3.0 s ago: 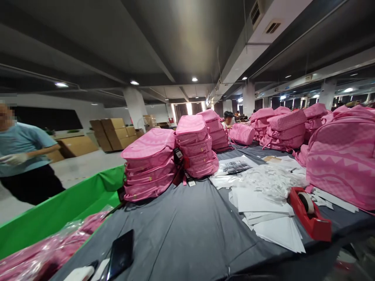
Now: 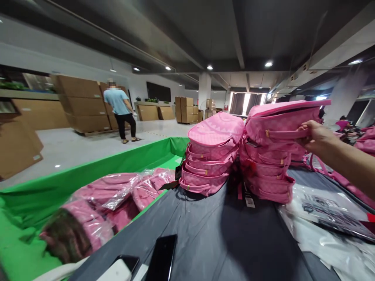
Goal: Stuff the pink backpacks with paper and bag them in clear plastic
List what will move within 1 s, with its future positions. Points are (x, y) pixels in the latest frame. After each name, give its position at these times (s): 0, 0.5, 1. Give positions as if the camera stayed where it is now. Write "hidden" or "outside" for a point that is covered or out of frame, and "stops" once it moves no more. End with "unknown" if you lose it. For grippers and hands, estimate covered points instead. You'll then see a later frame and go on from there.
pink backpack: (280, 123) (293, 198) outside

